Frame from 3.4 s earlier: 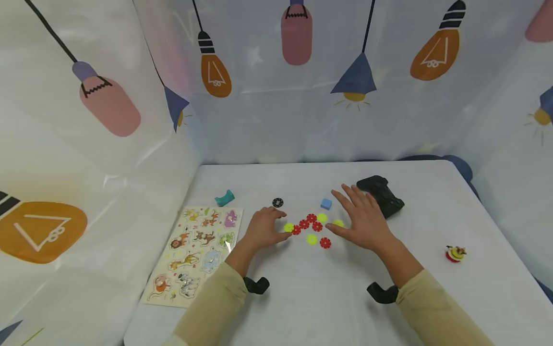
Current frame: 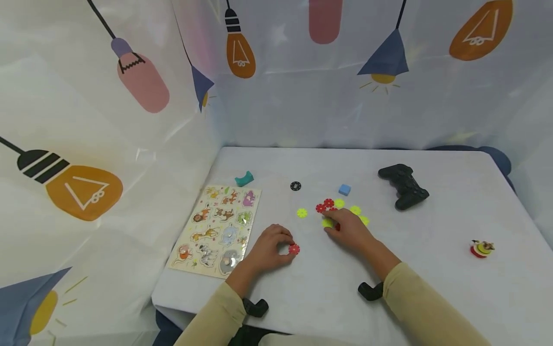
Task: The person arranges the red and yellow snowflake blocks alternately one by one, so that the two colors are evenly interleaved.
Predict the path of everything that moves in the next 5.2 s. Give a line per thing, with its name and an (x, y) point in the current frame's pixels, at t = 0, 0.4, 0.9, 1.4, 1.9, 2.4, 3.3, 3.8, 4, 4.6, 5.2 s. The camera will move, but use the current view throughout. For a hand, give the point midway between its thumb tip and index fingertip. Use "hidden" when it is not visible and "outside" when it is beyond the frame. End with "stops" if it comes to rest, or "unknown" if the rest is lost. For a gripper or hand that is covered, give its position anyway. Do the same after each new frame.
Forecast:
yellow snowflake block: (327, 222) (323, 230) (306, 248) stops
red snowflake block: (341, 227) (341, 227) (341, 227) (341, 227) (341, 226) (323, 244) (318, 249) stops
yellow snowflake block: (302, 212) (302, 212) (302, 212) (302, 212) (302, 212) (302, 212) (302, 212) (301, 212) (302, 211) (334, 247) (332, 249)
right hand: (325, 225) (320, 232) (303, 252) (312, 242) (341, 226) (321, 246) (316, 237) (299, 212) (300, 212) (329, 250) (338, 222)

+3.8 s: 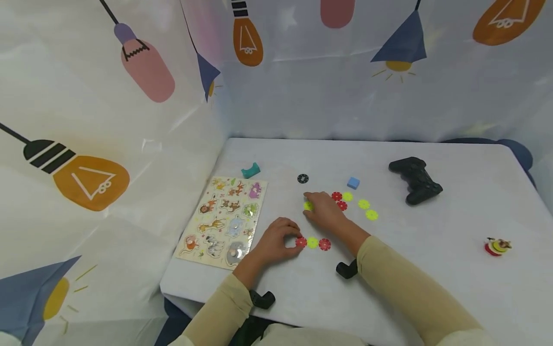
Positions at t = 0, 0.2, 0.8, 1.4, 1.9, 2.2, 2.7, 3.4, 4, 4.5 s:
yellow snowflake block: (308, 206) (309, 205) (341, 242) stops
red snowflake block: (342, 205) (342, 205) (342, 205) (342, 205) (341, 205) (343, 208) (355, 244) stops
yellow snowflake block: (372, 214) (372, 214) (372, 214) (372, 214) (372, 214) (372, 214) (372, 214) (372, 213) (372, 213) (372, 238)
right hand: (306, 206) (307, 205) (337, 245) (346, 217) (341, 205) (343, 210) (356, 246) (377, 213) (374, 211) (373, 235)

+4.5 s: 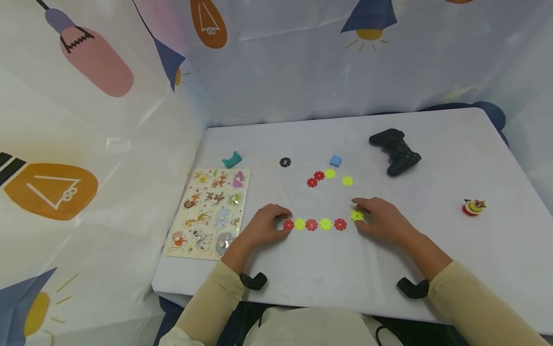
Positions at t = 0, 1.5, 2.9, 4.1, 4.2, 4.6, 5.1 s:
red snowflake block: (312, 182) (312, 181) (369, 222) stops
yellow snowflake block: (347, 181) (347, 181) (347, 181) (383, 222) stops
right hand: (358, 213) (310, 180) (352, 182) (383, 221) (380, 213) (330, 179) (317, 172)

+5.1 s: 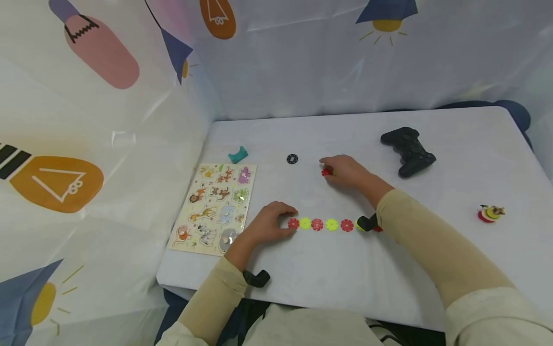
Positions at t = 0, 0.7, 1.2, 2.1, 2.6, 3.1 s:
red snowflake block: (327, 171) (380, 198) (409, 224) hidden hidden (407, 226)
yellow snowflake block: (338, 173) (338, 173) (338, 173) (338, 173) (338, 172) (361, 184)
right hand: (325, 171) (377, 199) (411, 227) (347, 174) (338, 171) (364, 182)

